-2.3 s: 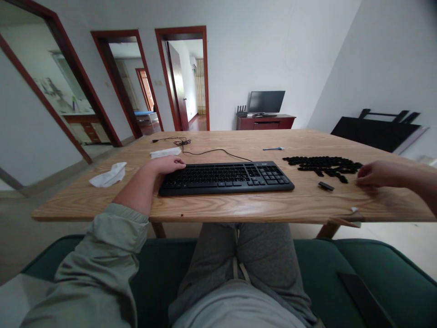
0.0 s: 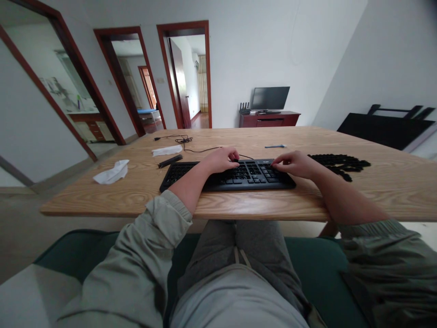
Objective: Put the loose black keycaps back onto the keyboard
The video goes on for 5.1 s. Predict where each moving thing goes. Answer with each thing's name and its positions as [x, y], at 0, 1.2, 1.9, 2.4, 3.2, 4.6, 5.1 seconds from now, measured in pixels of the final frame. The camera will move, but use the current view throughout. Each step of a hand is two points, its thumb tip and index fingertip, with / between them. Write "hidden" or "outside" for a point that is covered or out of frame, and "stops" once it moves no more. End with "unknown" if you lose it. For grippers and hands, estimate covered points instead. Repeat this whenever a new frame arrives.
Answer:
black keycap: [273, 164] [271, 163] [269, 163] [269, 159] [270, 153] [256, 157] [255, 159]
left hand: [237, 165]/[237, 162] [236, 166]/[236, 163] [236, 167]/[236, 163] [237, 166]/[237, 163] [248, 151]/[248, 151] [256, 161]/[260, 157] [256, 155]/[256, 158]

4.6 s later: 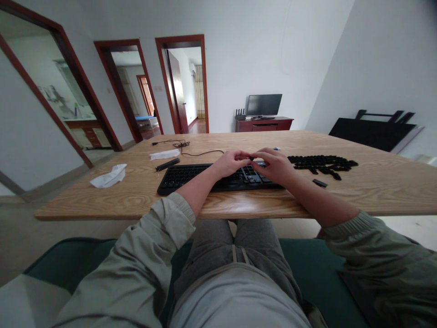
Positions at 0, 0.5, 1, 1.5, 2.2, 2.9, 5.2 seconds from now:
black keycap: [251, 159] [250, 160] [249, 163] [263, 165] [262, 167] [263, 169] hidden
left hand: [251, 162]/[255, 158] [251, 156]/[252, 160] [248, 159]/[248, 155] [225, 148]/[227, 147] [229, 152]/[231, 152] [231, 155]/[233, 155] [231, 158]/[234, 158]
right hand: [253, 163]/[248, 156] [253, 165]/[249, 157] [252, 167]/[247, 163] [265, 166]/[265, 166] [265, 170]/[262, 171] [265, 173]/[260, 172] [344, 177]/[347, 179]

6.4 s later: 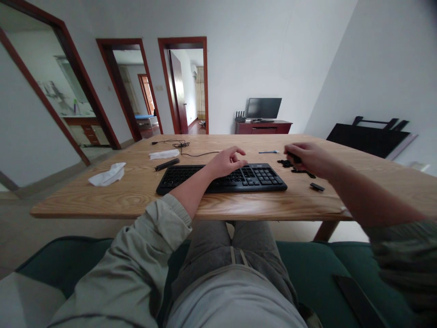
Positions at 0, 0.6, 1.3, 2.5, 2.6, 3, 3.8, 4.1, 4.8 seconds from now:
black keycap: [288, 154] [242, 152] [240, 151] [249, 163] [254, 164] [256, 167] stops
left hand: [247, 163]/[245, 157] [246, 158]/[240, 152] [243, 156]/[240, 151] [243, 162]/[241, 158] [240, 160]/[239, 158] stops
right hand: [283, 148]/[286, 157] [239, 142]/[242, 152] [242, 144]/[244, 153] [250, 164]/[247, 162] [254, 164]/[253, 165] [253, 168]/[255, 170] [254, 168]/[255, 170] [253, 169]/[256, 170] [252, 170]/[263, 170]

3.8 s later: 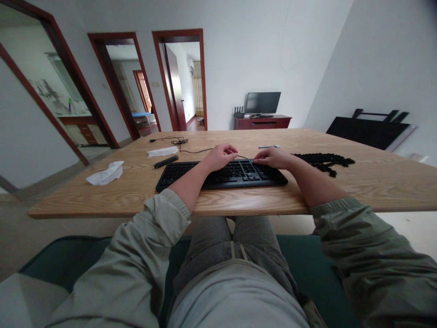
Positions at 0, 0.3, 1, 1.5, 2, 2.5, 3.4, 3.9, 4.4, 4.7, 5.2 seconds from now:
black keycap: [255, 161] [254, 162] [254, 163] [254, 161] [238, 150] [241, 151] [241, 151] [239, 150] [239, 149] [242, 149] [247, 145]
left hand: [236, 155]/[236, 155] [236, 156]/[237, 156] [237, 157]/[237, 157] [236, 157]/[237, 157] [242, 156]/[240, 150] [240, 156]/[240, 144] [241, 158]/[240, 142] [238, 153]/[235, 141] [240, 153]/[236, 147] stops
right hand: [253, 163]/[254, 165] [252, 164]/[255, 165] [251, 165]/[262, 164] [253, 158]/[259, 156] [234, 151]/[236, 145] [237, 145]/[237, 132] [238, 145]/[236, 131] [247, 151]/[241, 148] [241, 154]/[235, 153] [244, 151]/[242, 157] [250, 148]/[246, 147]

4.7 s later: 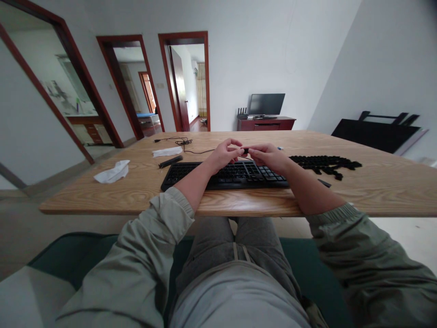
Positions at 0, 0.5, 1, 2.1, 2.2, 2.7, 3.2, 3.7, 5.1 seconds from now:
black keycap: [246, 150] [252, 147] [263, 162] stops
left hand: [244, 152]/[240, 147] [245, 150]/[240, 148] [240, 158]/[240, 154] [241, 159]/[241, 152] [241, 159]/[241, 152] [241, 160]/[242, 154] stops
right hand: [248, 152]/[246, 158] [254, 149]/[250, 148] [263, 164]/[263, 163] stops

